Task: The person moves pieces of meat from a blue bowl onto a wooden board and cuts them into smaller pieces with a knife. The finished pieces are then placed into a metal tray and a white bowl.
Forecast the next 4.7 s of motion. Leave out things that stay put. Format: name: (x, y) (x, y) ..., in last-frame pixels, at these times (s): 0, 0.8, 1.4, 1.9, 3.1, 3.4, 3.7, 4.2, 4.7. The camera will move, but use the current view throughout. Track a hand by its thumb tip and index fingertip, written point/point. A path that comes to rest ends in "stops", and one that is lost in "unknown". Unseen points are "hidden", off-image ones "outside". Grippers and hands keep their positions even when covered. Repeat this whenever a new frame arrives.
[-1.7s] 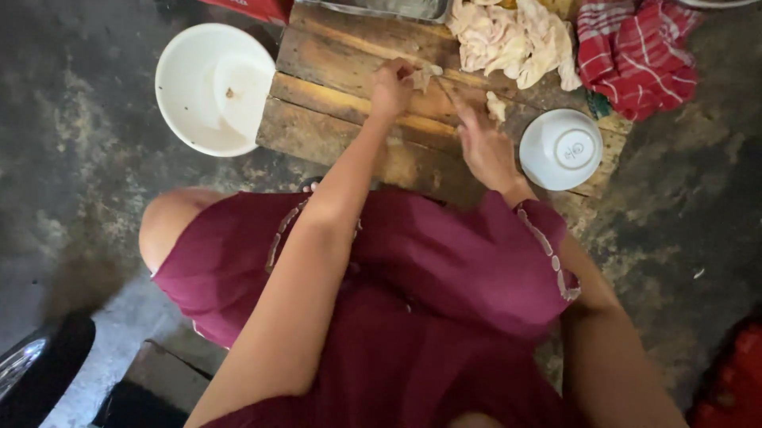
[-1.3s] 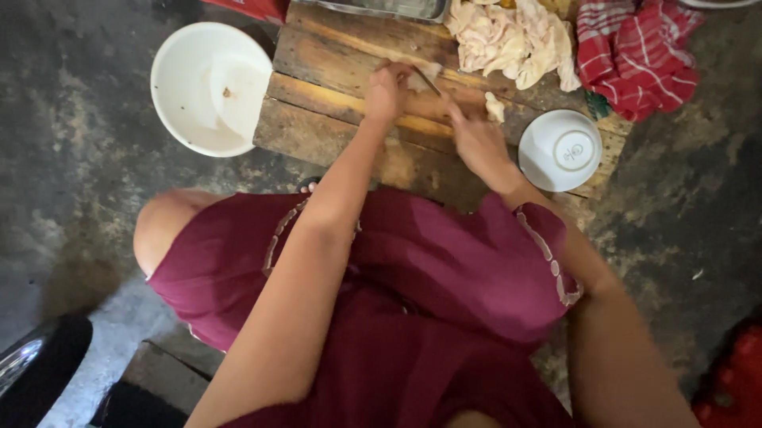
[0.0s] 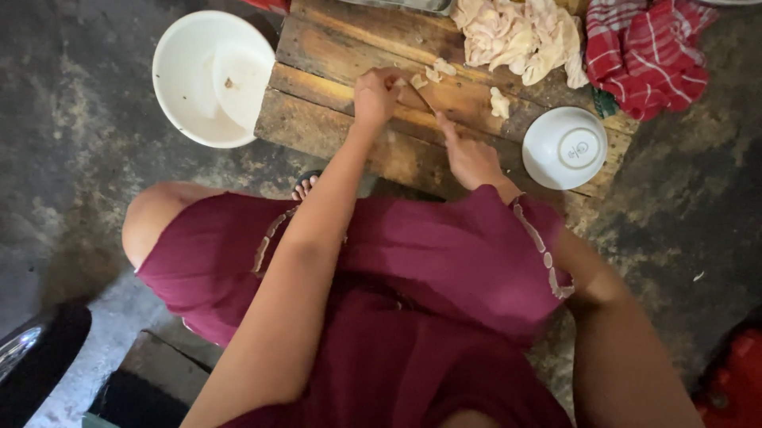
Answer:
kitchen knife: (426, 103) (405, 98) (481, 113) (506, 107) (453, 95) (438, 101) (446, 111) (439, 95) (449, 108)
thin piece of chicken skin: (401, 82) (394, 85) (437, 67) hidden hidden hidden hidden hidden hidden
small lump of chicken skin: (499, 103) (499, 103) (499, 103) (499, 103) (423, 77) (416, 74) (425, 77) (433, 77) (423, 68)
left hand: (398, 86)/(400, 76) (390, 86)/(388, 84) (439, 81)/(439, 64) (420, 6)/outside (416, 73)/(412, 63) (418, 77)/(415, 65) (418, 82)/(413, 81) (423, 79)/(419, 78) (419, 60)/(409, 55)
right hand: (450, 143)/(442, 110) (422, 130)/(416, 102) (479, 147)/(495, 123) (492, 139)/(513, 118) (459, 128)/(464, 102) (450, 133)/(454, 108) (456, 140)/(461, 115) (446, 130)/(450, 104) (456, 141)/(460, 112)

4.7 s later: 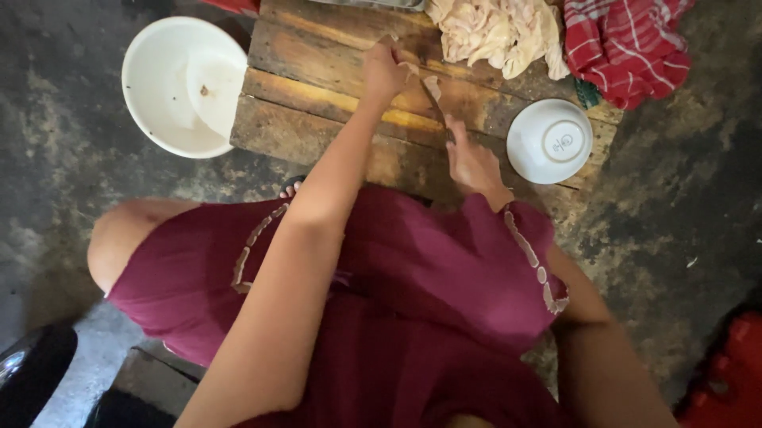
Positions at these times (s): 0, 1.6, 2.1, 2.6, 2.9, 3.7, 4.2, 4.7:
kitchen knife: (438, 109) (470, 102) (483, 91) (467, 93) (433, 100) (429, 90) (431, 122) (439, 132)
long strip of chicken skin: hidden hidden outside (416, 47) (413, 70) (419, 71) (407, 89) (396, 71)
left hand: (406, 61)/(395, 55) (441, 94)/(440, 93) outside (411, 67)/(401, 61) (395, 81)/(391, 77) (413, 76)/(407, 72) (389, 63)/(388, 61) (376, 28)/(370, 17)
right hand: (447, 142)/(450, 113) (469, 138)/(482, 115) (476, 127)/(491, 104) (464, 126)/(475, 104) (443, 117)/(440, 93) (437, 124)/(443, 96) (440, 154)/(442, 126) (450, 159)/(453, 132)

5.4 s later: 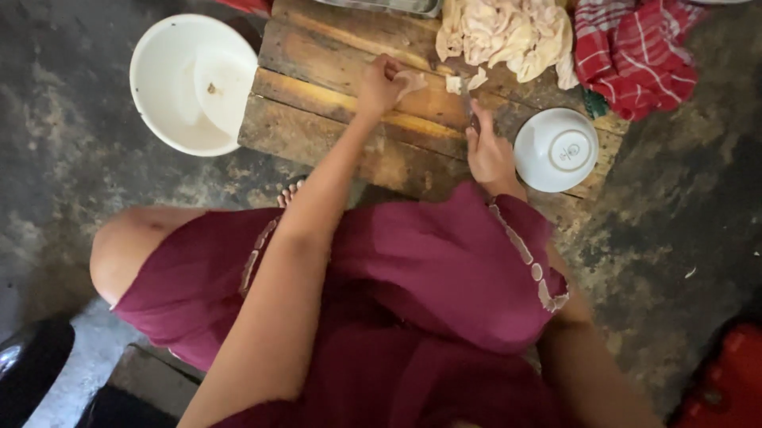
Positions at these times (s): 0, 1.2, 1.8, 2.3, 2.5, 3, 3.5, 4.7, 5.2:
kitchen knife: (469, 105) (398, 98) (446, 99) (450, 94) (453, 108) (421, 98) (419, 95) (511, 130) (449, 104)
long strip of chicken skin: (411, 82) (395, 78) (410, 93) (418, 78) (419, 85) (417, 79) (402, 82) hidden hidden
curled strip of chicken skin: hidden (468, 82) (468, 82) (468, 82) (468, 82) (468, 82) (468, 82) (468, 82) (434, 68)
left hand: (407, 72)/(402, 64) (383, 83)/(381, 79) (394, 84)/(391, 80) (419, 82)/(420, 76) (412, 82)/(411, 75) (406, 91)/(407, 89) (395, 79)/(391, 70) (416, 9)/outside (417, 86)/(424, 77)
right hand: (468, 131)/(473, 104) (419, 131)/(415, 107) (457, 137)/(459, 108) (460, 136)/(460, 105) (463, 141)/(464, 111) (440, 133)/(436, 103) (441, 130)/(438, 103) (502, 162)/(518, 141) (460, 143)/(466, 110)

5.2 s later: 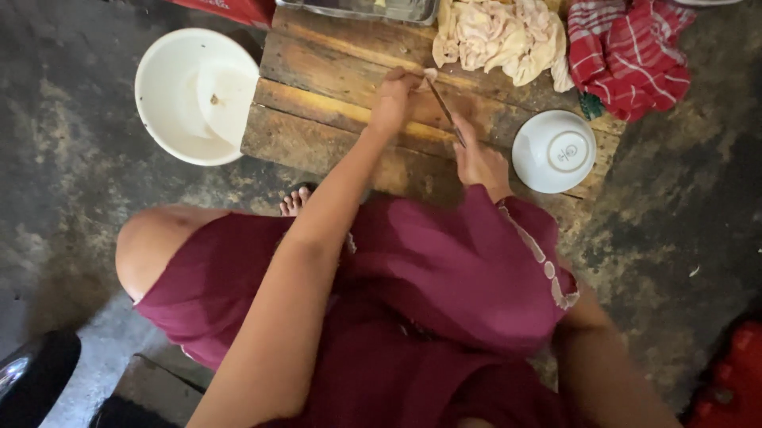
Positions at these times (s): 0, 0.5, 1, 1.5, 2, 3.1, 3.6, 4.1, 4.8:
kitchen knife: (445, 109) (446, 106) (429, 75) (433, 103) (416, 83) (420, 105) (430, 111) (403, 114) (470, 125)
curled strip of chicken skin: (429, 75) (428, 83) (424, 80) (417, 85) (406, 86) (397, 100) (397, 101) (394, 98) (445, 98)
left hand: (414, 92)/(421, 82) (411, 108)/(429, 89) (409, 106)/(425, 84) (401, 97)/(410, 85) (405, 105)/(415, 91) (400, 101)/(398, 91) (394, 101)/(399, 94) (389, 99)/(390, 97) (450, 107)/(459, 81)
right hand: (457, 147)/(462, 115) (467, 149)/(456, 111) (455, 112)/(442, 81) (451, 145)/(451, 114) (432, 123)/(427, 93) (435, 137)/(430, 106) (450, 148)/(442, 118) (419, 140)/(414, 114) (475, 155)/(480, 130)

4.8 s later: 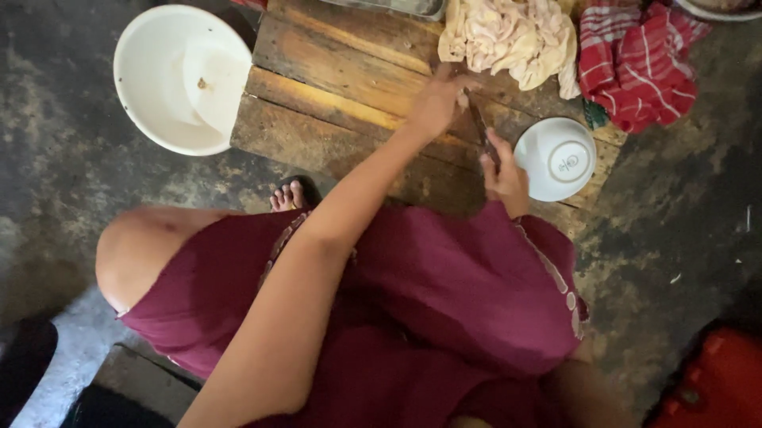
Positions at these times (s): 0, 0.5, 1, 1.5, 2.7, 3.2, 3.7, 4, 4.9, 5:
kitchen knife: (480, 126) (515, 127) (496, 119) (440, 98) (451, 101) (439, 104) (416, 67) (434, 109) (408, 90) (406, 91)
wide piece of chicken skin: (450, 42) (450, 42) (453, 40) (422, 68) (433, 80) (419, 57) (407, 57) (397, 57) (392, 71) (395, 73)
left hand: (460, 105)/(472, 78) (447, 8)/outside (444, 53)/(445, 48) (402, 73)/(396, 65) (414, 79)/(412, 68) (417, 73)/(407, 58) (411, 69)/(400, 51) (396, 60)/(390, 48) (393, 75)/(382, 54) (394, 75)/(381, 53)
right hand: (483, 157)/(490, 132) (510, 160)/(524, 135) (494, 154)/(508, 130) (453, 129)/(455, 102) (456, 138)/(465, 108) (448, 138)/(454, 108) (433, 107)/(428, 69) (447, 151)/(449, 119) (426, 130)/(424, 98) (420, 128)/(418, 99)

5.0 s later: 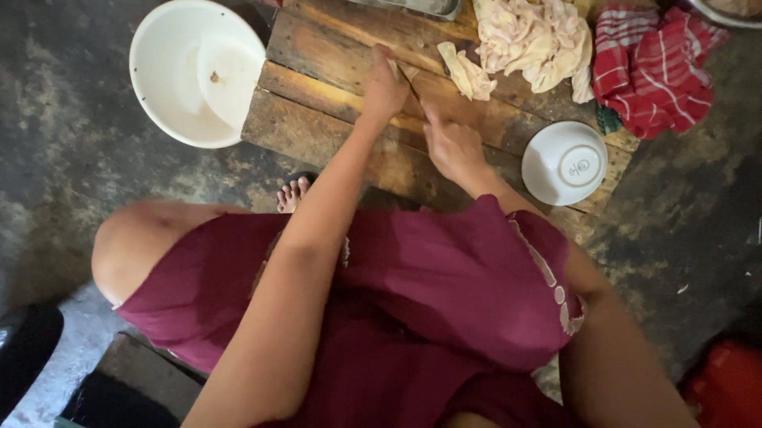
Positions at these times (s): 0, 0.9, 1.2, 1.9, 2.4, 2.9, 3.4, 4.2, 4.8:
kitchen knife: (413, 89) (422, 102) (416, 95) (421, 104) (404, 102) (485, 99) (513, 104) (522, 106) (499, 117)
wide piece of chicken skin: (402, 71) (402, 78) (410, 75) (392, 82) (400, 75) (444, 69) outside hidden hidden
small scrap of chicken skin: hidden hidden hidden hidden hidden hidden (444, 79) (467, 63) (439, 66)
left hand: (401, 73)/(389, 51) (381, 79)/(383, 75) (400, 79)/(397, 76) (386, 81)/(388, 75) (385, 84)/(387, 81) (440, 77)/(439, 70) outside (459, 52)/(462, 32) (422, 67)/(428, 57)
right hand: (426, 127)/(425, 98) (451, 143)/(432, 108) (435, 134)/(432, 103) (435, 136)/(433, 104) (417, 130)/(417, 107) (476, 135)/(491, 113) (504, 133)/(520, 111) (513, 134)/(530, 112) (493, 140)/(510, 117)

